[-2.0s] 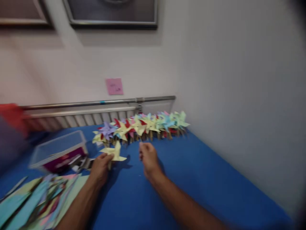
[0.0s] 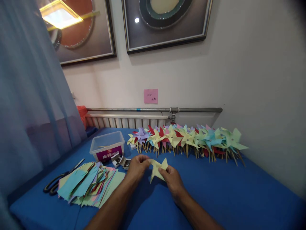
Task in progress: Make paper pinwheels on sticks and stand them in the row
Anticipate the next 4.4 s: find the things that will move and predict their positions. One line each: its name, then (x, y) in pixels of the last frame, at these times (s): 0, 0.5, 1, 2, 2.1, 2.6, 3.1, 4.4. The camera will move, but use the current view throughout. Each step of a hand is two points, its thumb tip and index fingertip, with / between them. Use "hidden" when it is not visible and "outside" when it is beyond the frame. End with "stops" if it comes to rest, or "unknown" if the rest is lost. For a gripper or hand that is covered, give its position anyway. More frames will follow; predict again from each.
pale yellow paper pinwheel: (157, 169) (156, 169) (158, 167) (167, 162) (166, 163) (165, 163) (164, 164) (160, 167)
thin wooden stick: hidden hidden (117, 132) (152, 163) (153, 164) (156, 167) (157, 167) (142, 177)
right hand: (156, 166)/(155, 167) (156, 167)/(155, 169) (158, 165)/(157, 165) (164, 161)/(166, 162) (164, 161)/(164, 162) (164, 161)/(164, 162) (163, 162)/(165, 161) (159, 164)/(160, 164)

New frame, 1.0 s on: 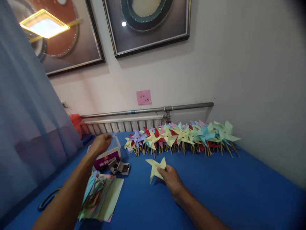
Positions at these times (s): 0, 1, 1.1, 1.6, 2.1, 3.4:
pale yellow paper pinwheel: (156, 169) (164, 163) (163, 163) (163, 164) (162, 164) (158, 168)
thin wooden stick: (112, 137) (150, 165) (150, 166) (153, 169) (154, 168) (140, 181)
left hand: (114, 142)/(115, 142) (148, 167)/(151, 168) (150, 167)/(152, 170) (152, 169)/(154, 174) (153, 168)/(155, 173) (125, 168)/(125, 171)
right hand: (156, 167)/(155, 167) (162, 161)/(163, 162) (161, 162)/(162, 162) (161, 162)/(162, 162) (160, 163)/(162, 161) (156, 166)/(158, 165)

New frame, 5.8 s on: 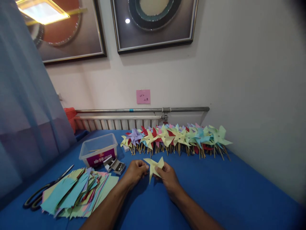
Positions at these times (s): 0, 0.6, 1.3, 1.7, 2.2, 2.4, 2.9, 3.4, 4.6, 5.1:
left hand: (150, 166)/(147, 169) (149, 164)/(146, 166) (149, 168)/(148, 171) (148, 194)/(151, 197) (149, 191)/(153, 197) (149, 189)/(152, 194) (150, 167)/(149, 169) (151, 167)/(152, 169) (149, 166)/(150, 169) (149, 166)/(150, 169)

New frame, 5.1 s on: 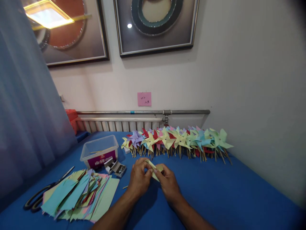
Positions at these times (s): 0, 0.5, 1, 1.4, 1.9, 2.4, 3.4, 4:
pale yellow paper pinwheel: (154, 171) (154, 171) (154, 170) (156, 167) (153, 170) (153, 172) (161, 166) (160, 167)
thin wooden stick: (126, 187) (126, 187) (126, 187) (126, 187) hidden hidden (145, 178) (147, 167)
left hand: (150, 168)/(151, 172) (150, 168)/(151, 172) (150, 168)/(150, 171) (147, 163)/(146, 164) (156, 170)/(150, 171) (154, 171)/(151, 172) (141, 176)/(142, 177) (144, 167)/(147, 169)
right hand: (153, 167)/(154, 172) (153, 168)/(154, 172) (153, 167)/(154, 172) (155, 164)/(156, 167) (152, 168)/(152, 166) (151, 169)/(152, 167) (159, 163)/(160, 162) (158, 165)/(159, 163)

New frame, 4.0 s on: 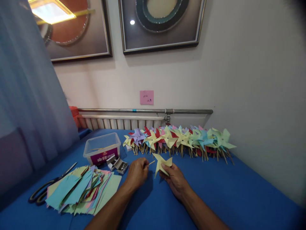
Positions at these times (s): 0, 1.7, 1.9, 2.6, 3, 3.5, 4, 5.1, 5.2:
left hand: (146, 165)/(149, 167) (151, 171)/(155, 175) (151, 171)/(154, 174) (151, 170)/(154, 174) (150, 170)/(153, 173) stops

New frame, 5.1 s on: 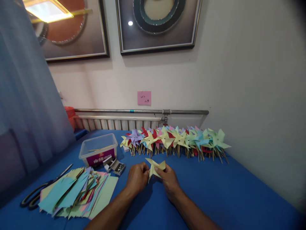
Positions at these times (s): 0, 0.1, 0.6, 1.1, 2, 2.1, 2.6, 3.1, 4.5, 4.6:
pale yellow paper pinwheel: (155, 167) (155, 167) (155, 167) (155, 167) (157, 166) (157, 166) (158, 165) (158, 165) (165, 162) (165, 161)
right hand: (154, 166)/(156, 165) (154, 166)/(155, 165) (154, 166)/(155, 165) (154, 166)/(155, 165) (155, 165)/(156, 163) (156, 164)/(157, 163) (157, 164)/(158, 163) (157, 163)/(158, 162) (163, 160)/(164, 160) (162, 160)/(164, 160)

